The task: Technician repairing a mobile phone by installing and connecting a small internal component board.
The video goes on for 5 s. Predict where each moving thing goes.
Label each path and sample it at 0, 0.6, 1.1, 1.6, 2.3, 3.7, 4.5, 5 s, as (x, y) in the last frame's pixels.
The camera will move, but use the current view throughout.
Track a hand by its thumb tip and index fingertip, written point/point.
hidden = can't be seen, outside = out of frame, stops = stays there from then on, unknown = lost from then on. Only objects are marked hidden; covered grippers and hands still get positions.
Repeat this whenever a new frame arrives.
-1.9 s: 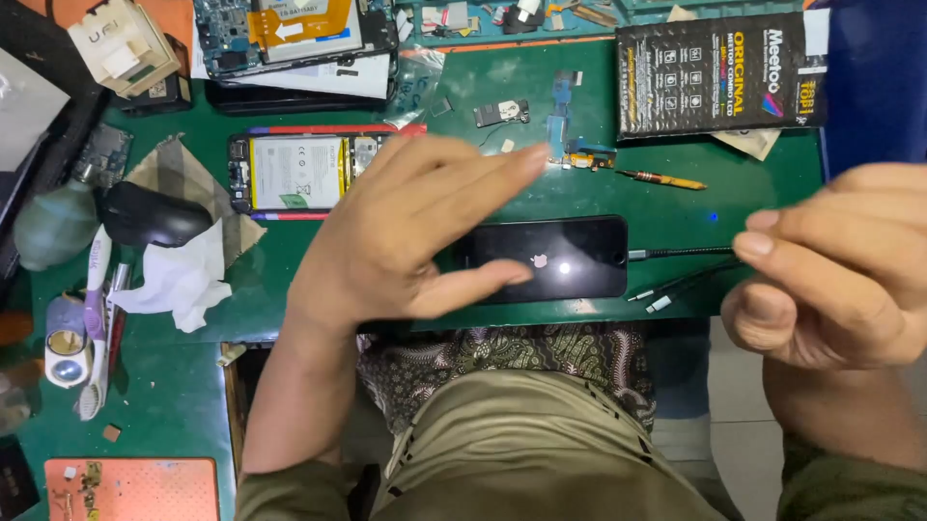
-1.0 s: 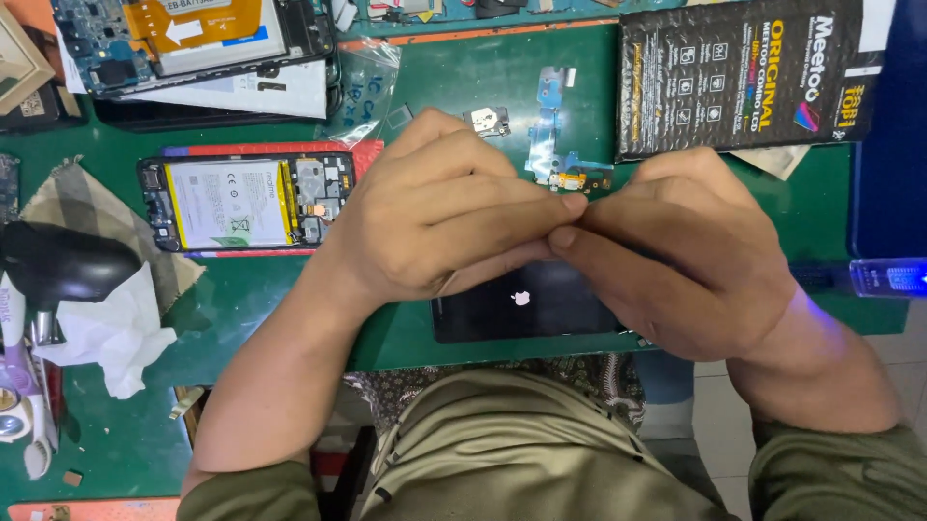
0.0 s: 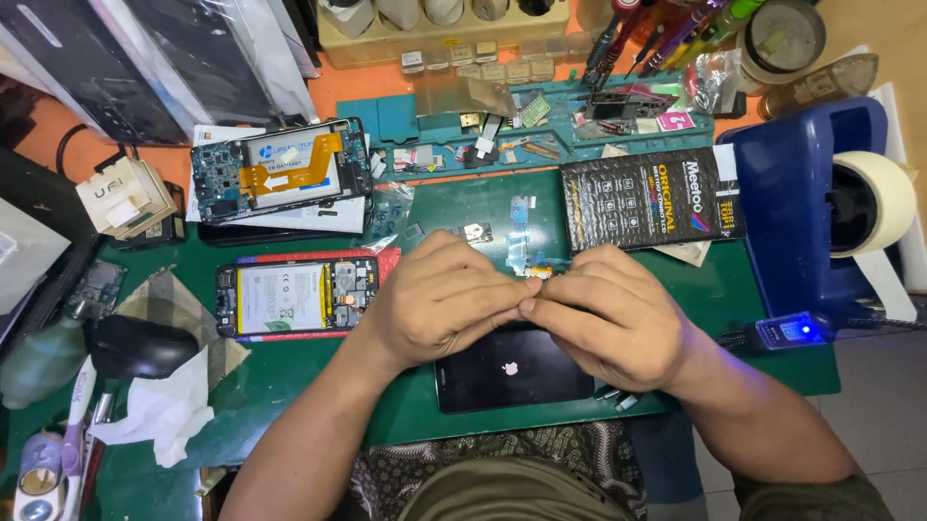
right hand: (547, 327)/(521, 307) (536, 307)/(531, 301) (541, 307)/(528, 297) (542, 309)/(531, 299) (540, 313)/(532, 302) (528, 303)/(544, 298) stops

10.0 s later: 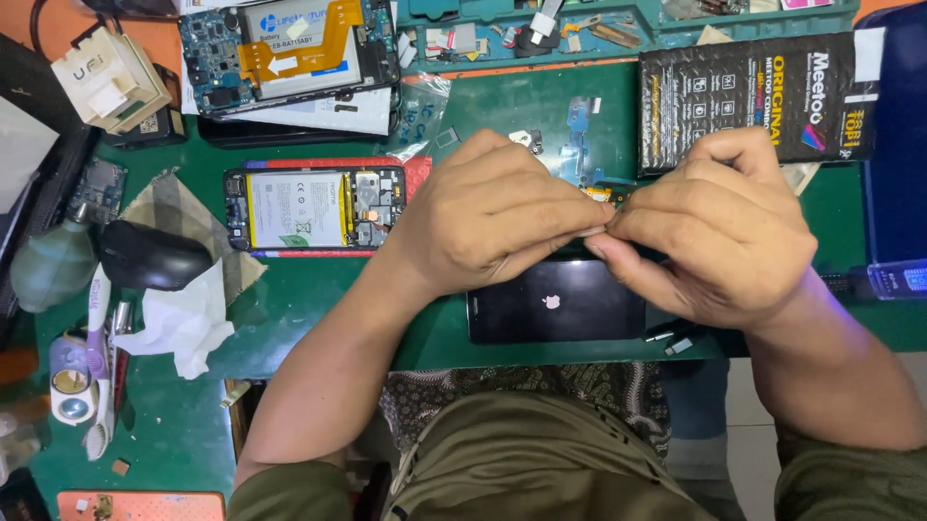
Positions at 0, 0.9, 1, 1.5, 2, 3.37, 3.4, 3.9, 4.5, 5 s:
left hand: (587, 230)/(605, 212) (583, 227)/(606, 209) (583, 227)/(606, 209) (589, 229)/(608, 211) (593, 230)/(610, 211) (591, 227)/(602, 214) (590, 227)/(601, 214) (583, 217)/(593, 203) (575, 199)/(578, 191) (574, 202)/(577, 193)
right hand: (589, 233)/(613, 228) (588, 233)/(611, 228) (586, 233)/(608, 228) (588, 233)/(612, 228) (588, 236)/(613, 226) (588, 236)/(615, 235) (588, 237)/(615, 236) (578, 229)/(602, 228) (579, 344)/(517, 247) (581, 340)/(532, 252)

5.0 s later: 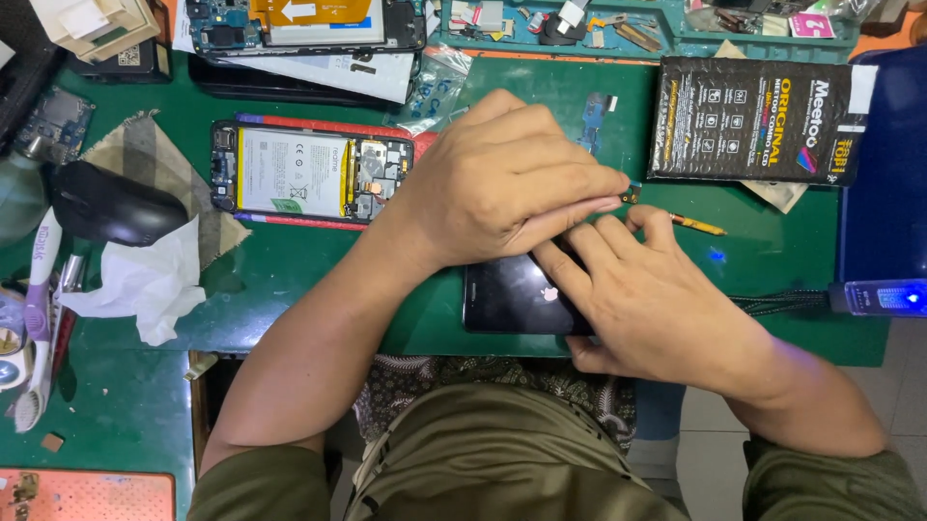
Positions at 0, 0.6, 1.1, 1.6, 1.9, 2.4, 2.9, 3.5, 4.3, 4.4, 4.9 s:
left hand: (612, 191)/(616, 183) (604, 191)/(620, 184) (619, 201)/(621, 183) (649, 462)/(604, 407) outside/(772, 490) unknown
right hand: (578, 335)/(542, 242) (578, 327)/(555, 238) (672, 183)/(676, 188) (705, 282)/(745, 180) (694, 382)/(693, 279) (762, 252)/(775, 180) outside (709, 197)/(719, 178) (732, 185)/(754, 177) (736, 173)/(757, 159) (705, 173)/(750, 98)

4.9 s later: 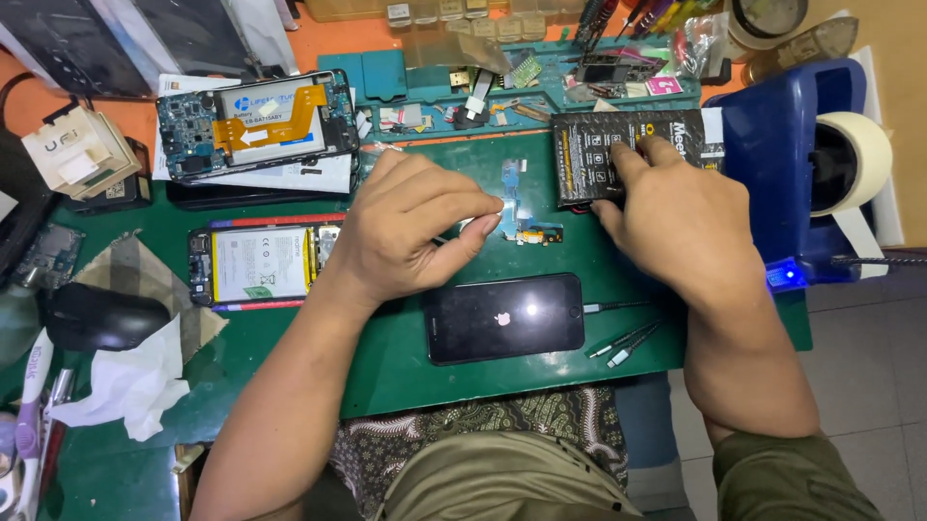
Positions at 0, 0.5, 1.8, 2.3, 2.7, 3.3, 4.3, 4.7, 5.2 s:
small clear plastic bag: (455, 51) (455, 51) (530, 173) (529, 188) (536, 173) (537, 173) (501, 112) (522, 28) (493, 27)
left hand: (494, 213)/(494, 209) (493, 204)/(493, 201) (531, 163)/outside (524, 192)/(527, 148) (530, 204)/(540, 155) (543, 184)/(543, 141) (475, 122)/(490, 109) (483, 20)/(505, 12) (447, 19)/(473, 3)
right hand: (598, 206)/(619, 144) (632, 177)/(627, 148) (543, 205)/(536, 148) (580, 168)/(546, 167) (559, 167)/(554, 154) (561, 174)/(552, 166) (571, 168)/(569, 143) (554, 195)/(552, 172) (565, 190)/(563, 167)

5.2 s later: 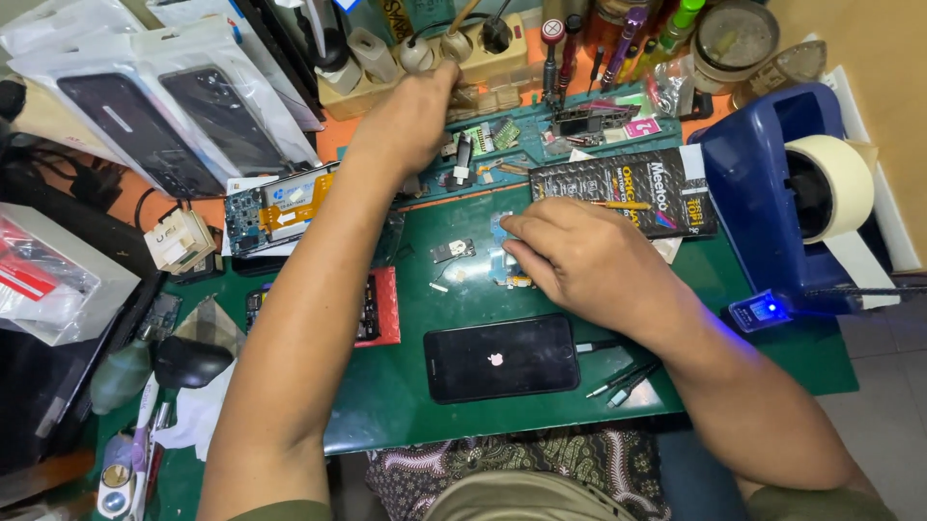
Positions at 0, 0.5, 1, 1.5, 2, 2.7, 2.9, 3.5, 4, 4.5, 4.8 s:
small clear plastic bag: (471, 104) (483, 101) (494, 99) (481, 97) (452, 112) (452, 112) (452, 112) (452, 112) (452, 112) hidden hidden
left hand: (425, 108)/(448, 90) (429, 91)/(442, 91) (443, 88)/(464, 73) (449, 91)/(450, 97) (439, 251)/(443, 238) (464, 277)/(471, 262) (457, 260)/(465, 242) unknown
right hand: (507, 243)/(503, 224) (500, 252)/(497, 232) (501, 252)/(500, 231) (500, 255)/(497, 236) (479, 259)/(483, 246) (475, 276)/(482, 271) (487, 257)/(485, 245) (489, 267)/(486, 250) (489, 262)/(491, 246) (479, 271)/(476, 253) (473, 274)/(476, 260)

